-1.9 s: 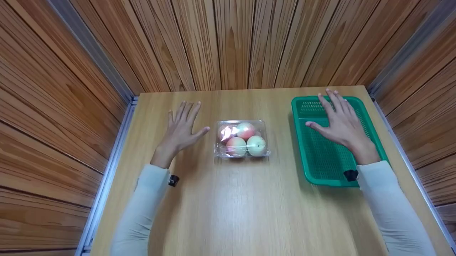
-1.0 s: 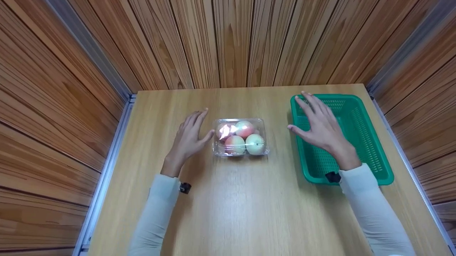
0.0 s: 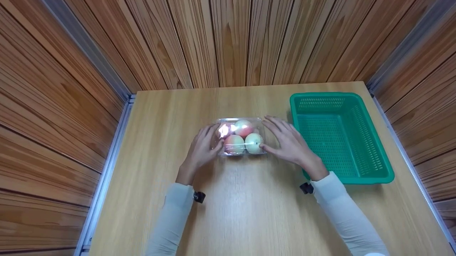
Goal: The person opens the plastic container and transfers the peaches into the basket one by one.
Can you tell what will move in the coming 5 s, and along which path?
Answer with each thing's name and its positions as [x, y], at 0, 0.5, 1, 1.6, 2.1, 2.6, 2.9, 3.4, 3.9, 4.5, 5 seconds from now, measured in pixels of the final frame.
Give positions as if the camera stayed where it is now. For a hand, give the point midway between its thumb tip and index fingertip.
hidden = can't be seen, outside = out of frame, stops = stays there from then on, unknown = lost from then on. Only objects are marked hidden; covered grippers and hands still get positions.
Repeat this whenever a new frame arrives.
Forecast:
left hand: [225, 133] [225, 136] [222, 140] [222, 145] stops
right hand: [264, 134] [255, 141] [251, 146] [248, 148] [249, 147] [249, 146] [249, 145] [249, 145] [248, 144] stops

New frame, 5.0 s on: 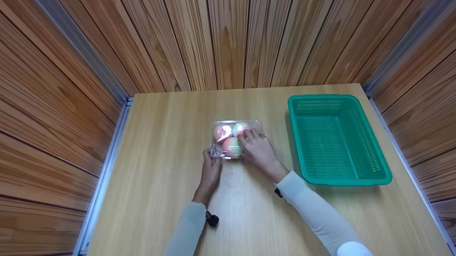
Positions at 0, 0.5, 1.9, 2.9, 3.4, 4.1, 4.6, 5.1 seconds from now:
right hand: [244, 145] [243, 144] [244, 143] [244, 146] [245, 138] [243, 132] [243, 129] [244, 124]

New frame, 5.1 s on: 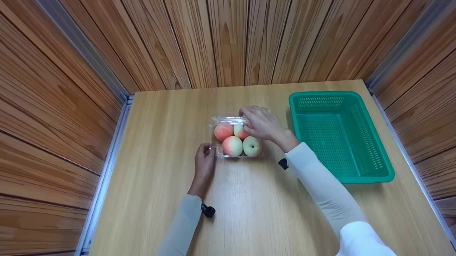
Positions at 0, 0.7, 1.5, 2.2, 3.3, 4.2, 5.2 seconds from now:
right hand: [245, 121] [245, 110] [253, 100] [255, 106] [252, 120] [251, 139] [249, 146]

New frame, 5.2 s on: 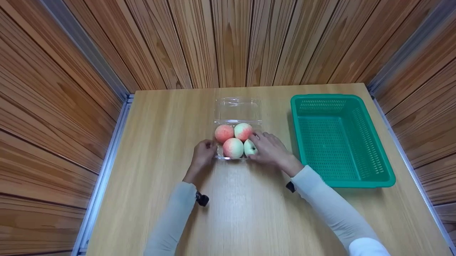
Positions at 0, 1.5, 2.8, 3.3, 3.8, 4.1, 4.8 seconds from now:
pale green and pink peach: [254, 148] [253, 148] [254, 145] [255, 142] [254, 137] [254, 133] [256, 127]
right hand: [250, 148] [249, 147] [248, 146] [249, 144] [249, 138] [249, 135] [252, 130]

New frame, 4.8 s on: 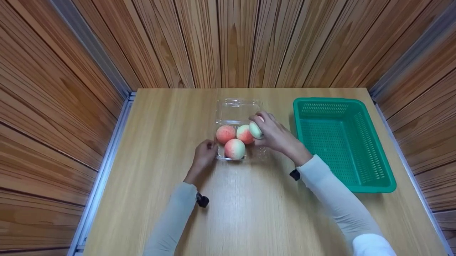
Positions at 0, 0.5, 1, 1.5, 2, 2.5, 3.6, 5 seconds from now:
pale green and pink peach: [259, 129] [260, 125] [266, 123] [271, 120] [278, 119] [285, 117] [298, 115] [312, 115]
right hand: [254, 131] [255, 128] [260, 126] [266, 124] [273, 122] [281, 119] [294, 116] [308, 117]

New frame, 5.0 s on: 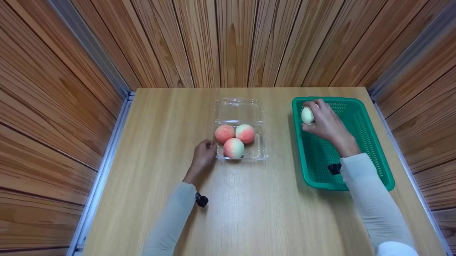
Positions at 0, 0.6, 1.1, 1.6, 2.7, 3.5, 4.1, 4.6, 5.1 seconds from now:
pale green and pink peach: [311, 114] [312, 117] [313, 120] [314, 122] [313, 127] [311, 131] stops
right hand: [307, 116] [308, 118] [309, 120] [310, 123] [310, 128] [309, 133] stops

